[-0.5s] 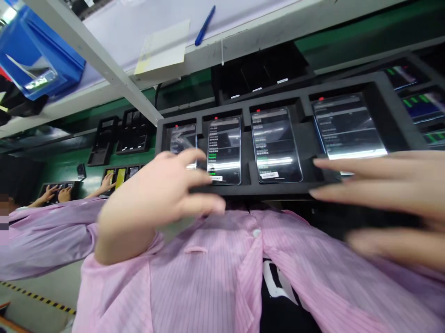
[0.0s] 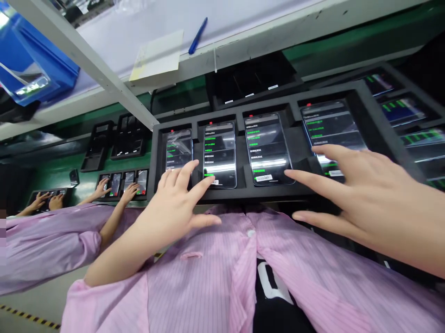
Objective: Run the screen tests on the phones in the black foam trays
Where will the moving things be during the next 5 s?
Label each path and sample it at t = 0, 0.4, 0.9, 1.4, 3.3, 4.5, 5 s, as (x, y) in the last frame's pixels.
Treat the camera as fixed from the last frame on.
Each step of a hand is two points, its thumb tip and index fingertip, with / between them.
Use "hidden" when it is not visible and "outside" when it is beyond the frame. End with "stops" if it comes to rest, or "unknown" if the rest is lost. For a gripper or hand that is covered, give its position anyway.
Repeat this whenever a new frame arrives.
left hand: (217, 217)/(211, 177) (216, 153)/(207, 135) (225, 182)/(210, 153) (228, 189)/(212, 152) (215, 190)/(220, 177) (188, 184)/(159, 149) (181, 177)/(162, 153)
right hand: (294, 214)/(284, 172) (268, 154)/(270, 128) (268, 189)/(263, 150) (261, 194)/(261, 152) (251, 189)/(255, 166) (264, 199)/(267, 146) unknown

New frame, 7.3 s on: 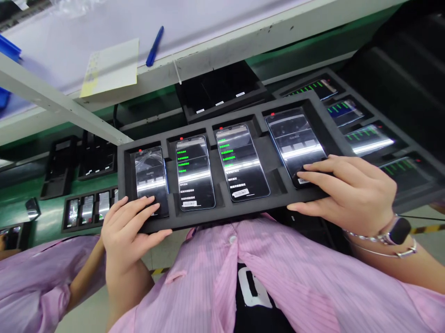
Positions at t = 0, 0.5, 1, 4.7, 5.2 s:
left hand: (169, 225)/(158, 208) (164, 206)/(139, 182) (202, 210)/(184, 182) (179, 189)/(175, 180) (124, 204)/(136, 185)

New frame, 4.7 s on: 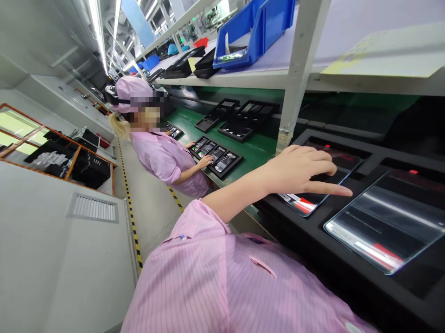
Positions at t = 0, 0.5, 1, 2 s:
left hand: (350, 191)/(337, 178) (317, 155)/(320, 150) (298, 205)/(307, 190) (290, 192)/(294, 174)

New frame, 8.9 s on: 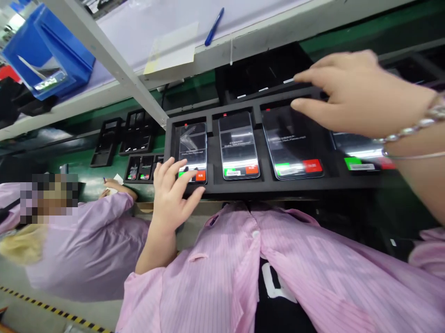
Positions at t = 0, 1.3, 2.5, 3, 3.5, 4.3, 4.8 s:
left hand: (201, 186)/(197, 172) (220, 187)/(211, 164) (236, 164)/(225, 140) (196, 169)/(179, 144) (195, 166)/(179, 143) (203, 97)/(197, 87) (251, 72)/(241, 81)

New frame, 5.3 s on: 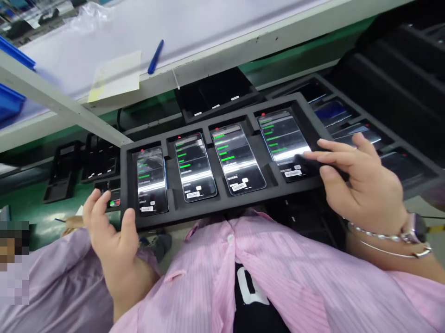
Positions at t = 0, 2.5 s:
right hand: (320, 171)/(308, 160) (262, 199)/(245, 193)

